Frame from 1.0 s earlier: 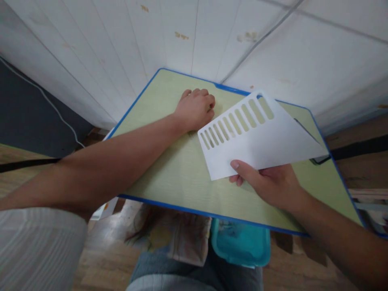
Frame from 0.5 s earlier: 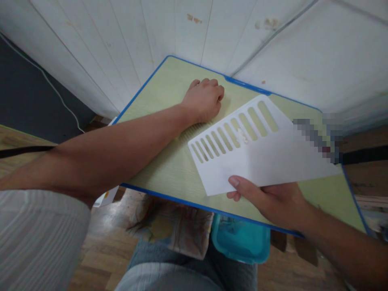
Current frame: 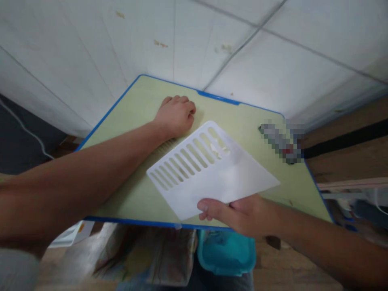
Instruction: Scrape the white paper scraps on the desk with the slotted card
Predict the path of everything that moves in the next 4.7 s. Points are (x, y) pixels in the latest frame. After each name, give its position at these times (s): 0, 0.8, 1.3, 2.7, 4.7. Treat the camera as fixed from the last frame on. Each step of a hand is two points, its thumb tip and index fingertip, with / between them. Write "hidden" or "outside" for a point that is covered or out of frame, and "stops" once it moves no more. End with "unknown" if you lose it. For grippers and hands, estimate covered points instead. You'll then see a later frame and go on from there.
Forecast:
white slotted plastic card: (209, 171) (199, 170) (324, 134) (249, 189) (234, 193)
right hand: (195, 209)/(197, 217) (196, 204)/(195, 203) (274, 150)/(272, 163) (218, 201)/(227, 229) (206, 215)/(216, 239)

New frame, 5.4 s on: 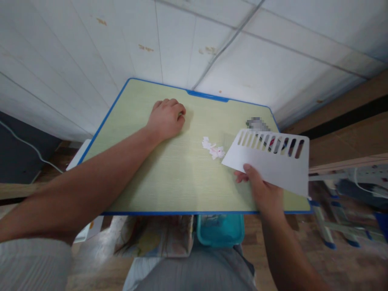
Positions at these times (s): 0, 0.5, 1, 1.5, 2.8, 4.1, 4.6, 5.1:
white slotted plastic card: (270, 158) (264, 152) (262, 157) (260, 148) (260, 150) (266, 152) (267, 163) (233, 181)
left hand: (181, 118)/(187, 116) (181, 117)/(186, 115) (181, 115)/(185, 116) (181, 114)/(186, 115) (204, 160)/(211, 165) (205, 154)/(212, 157) (194, 127)/(199, 120) (192, 124)/(194, 116)
right hand: (244, 165)/(242, 180) (238, 159)/(235, 171) (239, 165)/(239, 178) (237, 155)/(233, 166) (237, 158)/(236, 168) (241, 157)/(238, 168) (243, 169)/(243, 187) (209, 196)/(217, 217)

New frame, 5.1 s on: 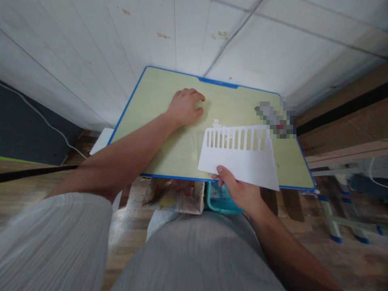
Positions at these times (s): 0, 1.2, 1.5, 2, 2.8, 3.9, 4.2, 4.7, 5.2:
white slotted plastic card: (239, 155) (266, 143) (265, 143) (263, 143) (266, 153) (271, 130) (270, 136) (272, 139) (280, 141)
white paper scrap: hidden hidden hidden (221, 158) (229, 181) hidden hidden hidden hidden
white paper scrap: hidden hidden hidden hidden hidden (227, 139) (228, 152) (228, 153) (234, 152)
left hand: (201, 108)/(203, 101) (196, 109)/(199, 99) (196, 107)/(197, 98) (196, 107)/(198, 100) (196, 107)/(198, 102) (196, 107)/(198, 102) (196, 107)/(199, 102) (210, 121)/(213, 122) (218, 155)/(221, 157)
right hand: (217, 167)/(223, 186) (240, 152)/(239, 167) unknown

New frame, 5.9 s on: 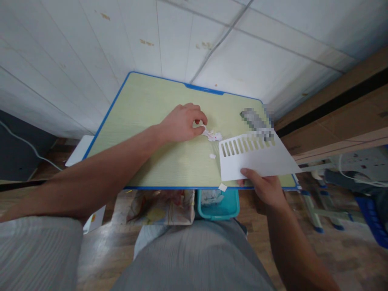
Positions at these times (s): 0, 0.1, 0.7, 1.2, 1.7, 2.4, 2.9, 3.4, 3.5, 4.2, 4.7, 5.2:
white slotted plastic card: (255, 158) (254, 162) (253, 141) (251, 141) (257, 144) (254, 162) (256, 160) (250, 123) (248, 124) (242, 137) (260, 159) (258, 153)
white paper scrap: hidden hidden hidden hidden hidden hidden hidden hidden hidden (208, 153) (222, 182) hidden
left hand: (201, 128)/(205, 127) (201, 128)/(205, 126) (214, 156)/(216, 137) (211, 157)/(215, 134) (212, 144)/(211, 126) (201, 117)/(199, 107) (183, 108)/(182, 98) (181, 108)/(178, 99) (181, 108)/(177, 99) (180, 111)/(177, 103) stops
right hand: (239, 170)/(247, 185) (239, 170)/(246, 185) (234, 151)/(235, 164) (233, 151)/(235, 165) (238, 153)/(240, 166) (237, 173)/(240, 187) (239, 166)/(240, 180) (232, 133)/(232, 137) (229, 134)/(229, 138) (226, 147)/(227, 159) (241, 168)/(245, 187) (242, 162)/(245, 180)

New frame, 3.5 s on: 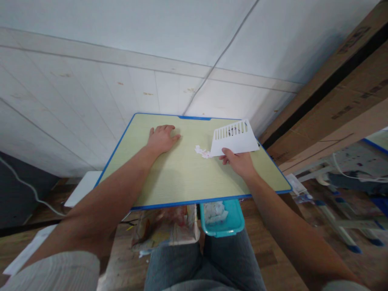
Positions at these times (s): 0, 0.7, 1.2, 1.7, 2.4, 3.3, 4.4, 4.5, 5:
white slotted plastic card: (234, 139) (232, 151) (250, 166) (249, 162) (239, 153) (235, 165) (237, 151) (236, 152) (239, 154)
white paper scrap: hidden (205, 169) (222, 194) hidden hidden hidden hidden hidden hidden
small clump of white paper scraps: hidden hidden hidden (205, 159) (203, 174) (205, 183) hidden hidden hidden
left hand: (178, 135)/(174, 129) (178, 137)/(175, 131) (179, 135)/(174, 130) (178, 137)/(174, 132) (176, 137)/(174, 132) (158, 144)/(154, 140) stops
right hand: (220, 150)/(222, 153) (219, 161)/(223, 172) (235, 177)/(243, 195) (236, 172)/(243, 189) (222, 163)/(224, 176) (222, 174)/(228, 188) (225, 160)/(226, 167) (223, 159)/(224, 166) (226, 164)/(227, 168)

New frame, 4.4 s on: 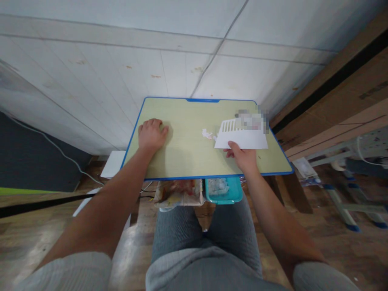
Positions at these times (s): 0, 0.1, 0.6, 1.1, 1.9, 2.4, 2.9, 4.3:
white slotted plastic card: (241, 134) (240, 135) (243, 137) (226, 137) (232, 141) (225, 152) (250, 140) (242, 137)
right hand: (228, 143)/(229, 149) (227, 142)/(228, 148) (229, 146)/(230, 150) (226, 147)/(236, 150) (218, 150)/(224, 153) (211, 162)/(218, 167) (231, 148)/(234, 154) (230, 147)/(231, 154)

